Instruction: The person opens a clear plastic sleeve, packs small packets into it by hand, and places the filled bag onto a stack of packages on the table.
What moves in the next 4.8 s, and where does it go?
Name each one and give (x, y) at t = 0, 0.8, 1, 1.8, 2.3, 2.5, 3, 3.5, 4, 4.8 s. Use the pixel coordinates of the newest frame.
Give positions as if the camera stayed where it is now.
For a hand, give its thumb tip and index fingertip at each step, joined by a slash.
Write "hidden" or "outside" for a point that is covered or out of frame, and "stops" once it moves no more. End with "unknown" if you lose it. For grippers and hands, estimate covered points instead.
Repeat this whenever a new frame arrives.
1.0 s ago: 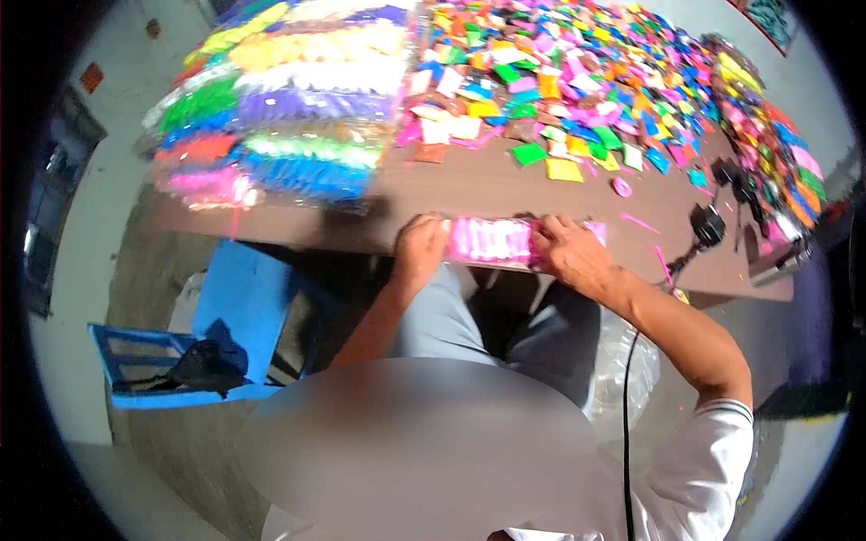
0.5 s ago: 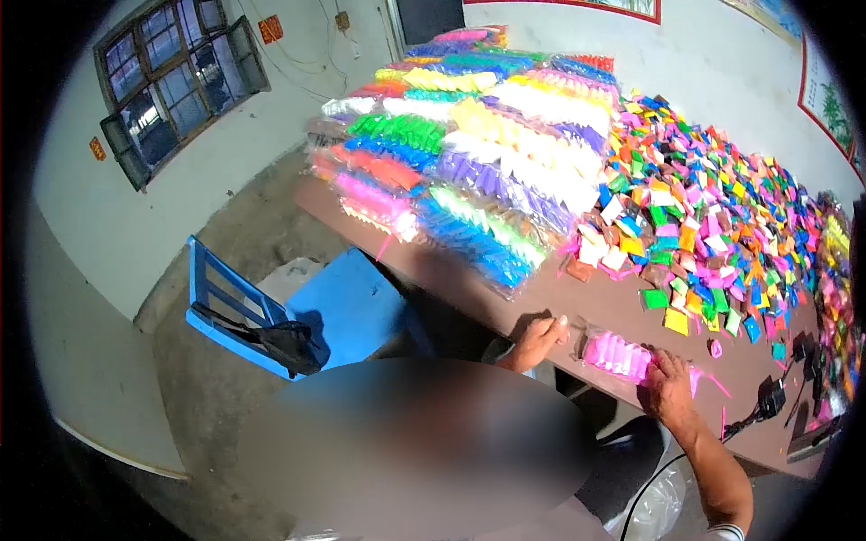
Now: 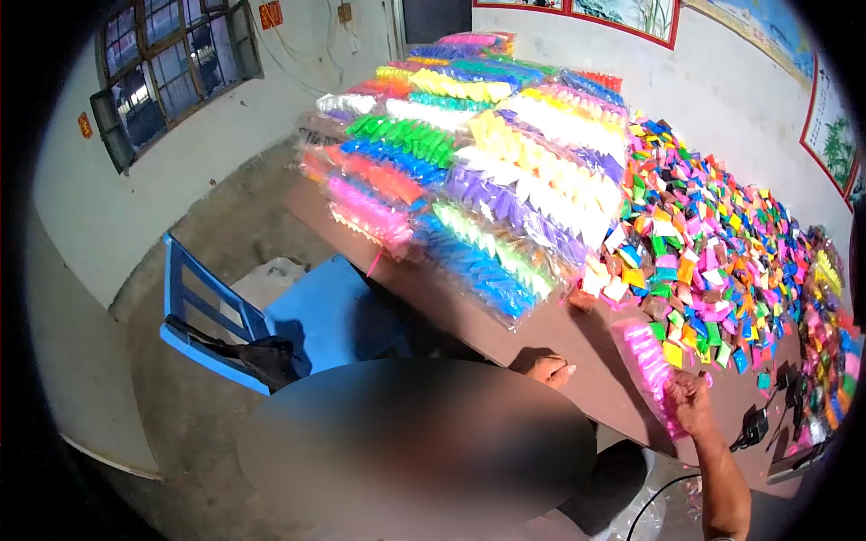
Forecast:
clear plastic sleeve of pink packets: (652, 375) (497, 55) (463, 62) (448, 98) (431, 96) (431, 99) (452, 96) (452, 96) (452, 96) hidden
left hand: (573, 367)/(557, 376) (551, 350)/(545, 351) (549, 350)/(544, 349) (555, 363)/(553, 359) (547, 362)/(547, 353) (550, 365)/(548, 359) (550, 346)/(547, 346) (600, 429)/(592, 428) (560, 500)/(550, 495) (563, 490)/(549, 486)
right hand: (672, 386)/(672, 385) (498, 33)/(504, 39) (462, 40)/(469, 48) (458, 87)/(466, 87) (470, 118)/(456, 96) (466, 119)/(456, 102) (709, 93)/(716, 113) outside outside outside

